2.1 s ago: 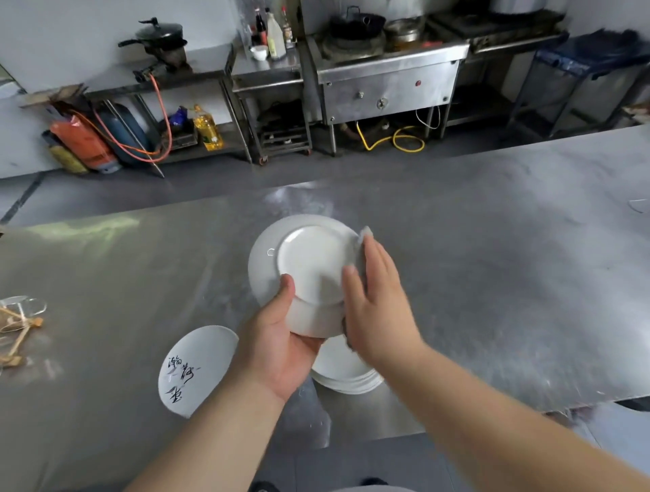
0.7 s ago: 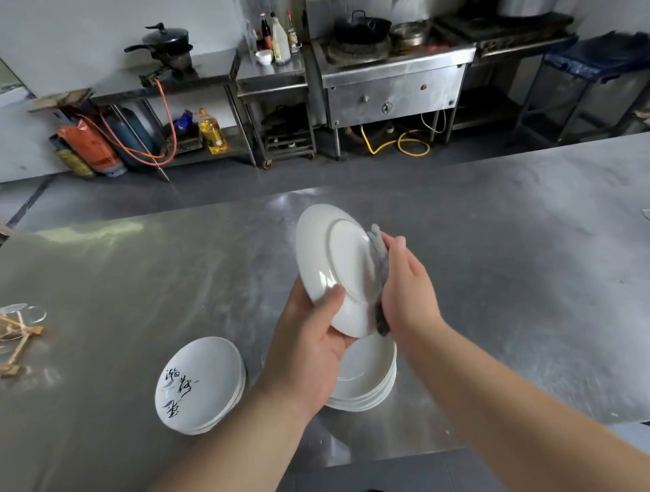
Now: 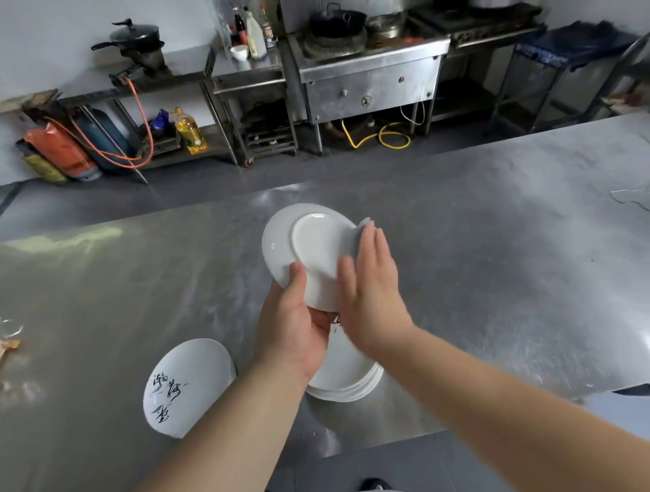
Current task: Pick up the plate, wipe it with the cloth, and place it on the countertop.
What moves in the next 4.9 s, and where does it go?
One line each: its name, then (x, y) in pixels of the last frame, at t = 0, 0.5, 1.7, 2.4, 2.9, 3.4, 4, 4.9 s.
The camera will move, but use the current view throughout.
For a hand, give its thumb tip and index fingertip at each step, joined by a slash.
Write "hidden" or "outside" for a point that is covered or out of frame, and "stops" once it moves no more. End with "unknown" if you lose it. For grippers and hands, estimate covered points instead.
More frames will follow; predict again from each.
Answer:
white plate with calligraphy: (313, 256) (331, 309) (334, 337) stops
white plate with calligraphy: (187, 385) (187, 385) (187, 385) (187, 385) (182, 386) (182, 382) (181, 346) (338, 303)
gray cloth: (354, 241) (418, 326) (385, 323) (220, 353) (229, 365) (239, 401) (238, 369) (337, 269)
left hand: (296, 263)/(320, 253) (286, 294)/(308, 285) (293, 324)/(285, 321) (140, 395)/(132, 401) (158, 386)/(136, 406) (151, 375)/(131, 393) (152, 346)/(162, 336) (303, 329)/(321, 289)
right hand: (344, 269)/(353, 243) (384, 269)/(394, 300) (377, 321)/(380, 313) (219, 361)/(221, 348) (227, 366)/(229, 368) (228, 363)/(229, 371) (231, 332)/(236, 332) (321, 323)/(341, 247)

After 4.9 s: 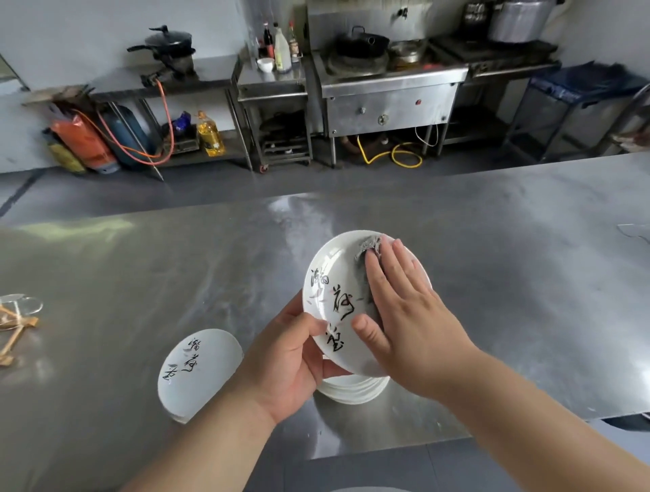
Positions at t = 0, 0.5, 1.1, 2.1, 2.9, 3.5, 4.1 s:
white plate with calligraphy: (364, 301) (378, 294) (359, 290) (376, 337) (365, 355) (372, 387) (369, 353)
gray cloth: (367, 269) (348, 273) (346, 307) (328, 304) (382, 302) (354, 331) (383, 299)
left hand: (329, 322)/(347, 288) (339, 316)/(352, 277) (330, 319)/(341, 279) (321, 348)/(349, 312) (311, 328)/(336, 320) (334, 309)/(344, 332) (316, 323)/(331, 330)
right hand: (352, 315)/(369, 250) (345, 342)/(351, 263) (354, 365)/(357, 285) (336, 368)/(328, 282) (375, 279)/(389, 277) (334, 316)/(332, 296) (377, 278)/(382, 278)

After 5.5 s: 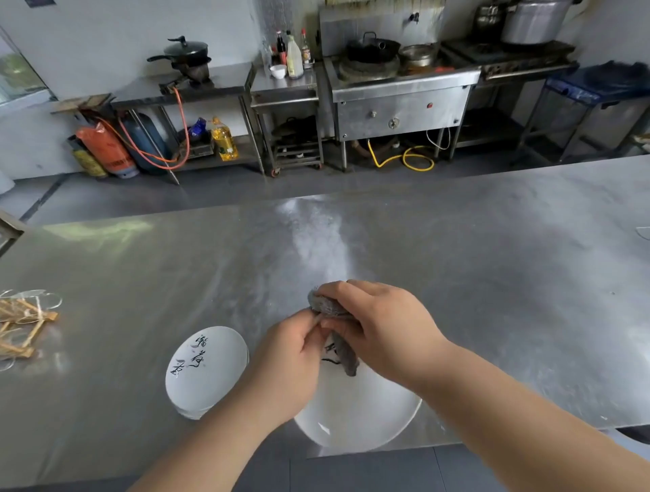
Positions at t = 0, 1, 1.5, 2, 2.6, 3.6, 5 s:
white plate with calligraphy: (355, 385) (311, 319) (330, 303) (349, 320) (346, 327) (360, 330) (323, 282)
gray cloth: (338, 327) (332, 312) (332, 305) (321, 280) (358, 294) (363, 275) (371, 308)
left hand: (324, 319)/(340, 336) (276, 293)/(329, 305) (312, 294)/(335, 277) (322, 300)/(347, 283) (312, 298)/(339, 287) (337, 289)/(349, 291) (293, 272)/(317, 258)
right hand: (326, 318)/(318, 297) (337, 322)/(330, 302) (323, 295)/(333, 246) (322, 273)/(321, 225) (348, 242)/(337, 249) (332, 257)/(337, 257) (375, 256)/(369, 275)

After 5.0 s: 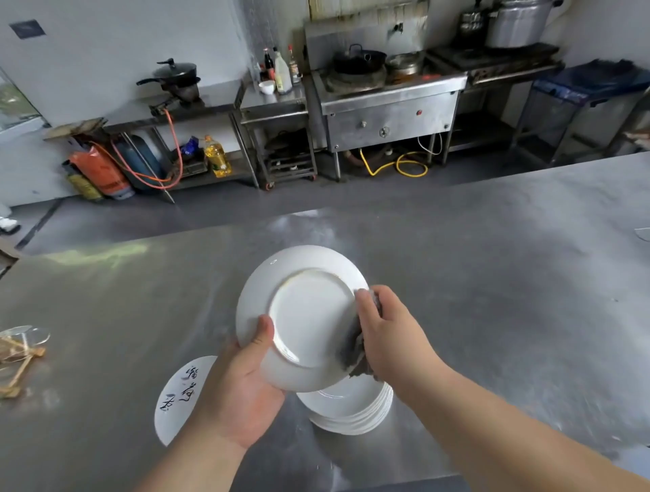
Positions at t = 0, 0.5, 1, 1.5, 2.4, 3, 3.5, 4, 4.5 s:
white plate with calligraphy: (305, 319) (309, 316) (315, 328) (337, 352) (303, 337) (300, 327) (327, 343) (335, 364) (327, 362)
gray cloth: (357, 343) (363, 329) (361, 303) (348, 299) (348, 331) (388, 365) (394, 356) (387, 354) (326, 327)
left hand: (271, 312)/(299, 292) (281, 312)/(304, 294) (279, 316)/(302, 297) (305, 331)/(321, 318) (280, 335)/(299, 321) (233, 309)/(279, 308) (294, 328)/(304, 318) (301, 347)/(302, 328) (248, 355)/(253, 347)
right hand: (359, 286)/(354, 306) (366, 280)/(357, 298) (359, 263)/(355, 267) (325, 271)/(330, 274) (353, 294)/(354, 296) (355, 321)/(367, 346) (375, 333)/(373, 325) (379, 348)/(385, 343) (314, 318)/(327, 316)

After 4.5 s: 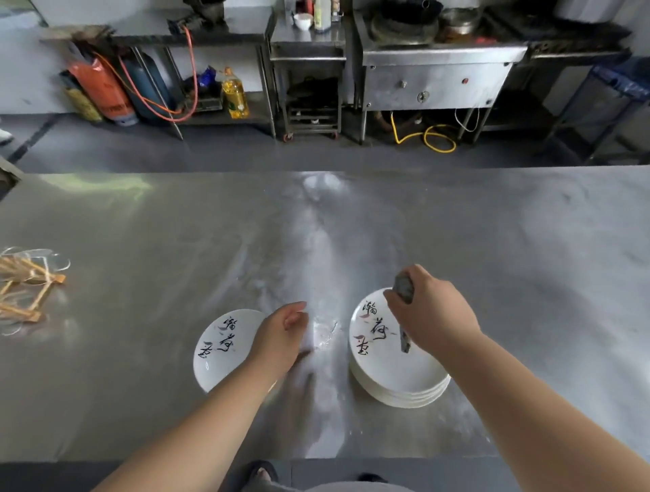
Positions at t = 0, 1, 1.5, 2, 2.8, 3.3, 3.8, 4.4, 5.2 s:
white plate with calligraphy: (232, 349) (233, 343) (194, 283) (149, 269) (122, 254) (114, 230) (121, 215) (156, 253) (162, 327)
gray cloth: (404, 302) (280, 348) (187, 281) (136, 230) (122, 210) (129, 212) (132, 252) (193, 215) (191, 267)
left hand: (303, 316)/(308, 309) (202, 335)/(203, 329) (155, 299)/(174, 254) (111, 292)/(143, 248) (83, 280)/(112, 236) (80, 260)/(105, 216) (101, 249)/(109, 207) (127, 282)/(152, 239) (139, 240)/(142, 258)
right hand: (392, 291)/(406, 290) (277, 332)/(276, 336) (163, 300)/(190, 261) (75, 300)/(130, 239) (66, 277)/(117, 212) (71, 285)/(119, 218) (72, 319)/(140, 246) (143, 265)/(196, 207) (167, 223)/(198, 228)

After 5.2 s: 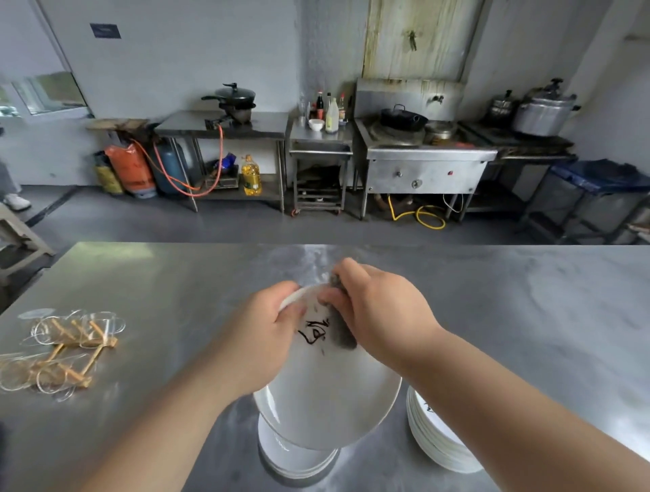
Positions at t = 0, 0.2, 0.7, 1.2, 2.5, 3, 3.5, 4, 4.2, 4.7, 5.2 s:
white plate with calligraphy: (327, 367) (331, 359) (365, 350) (360, 338) (386, 333) (385, 325) (385, 310) (389, 315) (365, 293) (366, 323) (361, 307)
gray cloth: (341, 320) (375, 340) (411, 343) (410, 338) (392, 292) (400, 290) (405, 275) (415, 284) (403, 313) (406, 322) (413, 308)
left hand: (296, 299)/(302, 312) (289, 304)/(293, 320) (326, 315)/(332, 317) (323, 282)/(328, 284) (349, 289)/(352, 295) (355, 276)/(361, 290) (346, 275)/(343, 295) (349, 275)/(358, 284) (316, 270)/(330, 275) (323, 289)/(332, 304) (310, 288)/(354, 313)
right hand: (327, 286)/(344, 290) (362, 309)/(380, 317) (404, 308)/(405, 313) (409, 302)/(421, 317) (383, 263)/(393, 267) (381, 262)/(393, 262) (404, 246)/(408, 244) (413, 255)/(415, 258) (411, 282)/(419, 285) (404, 290)/(417, 304) (411, 301)/(404, 290)

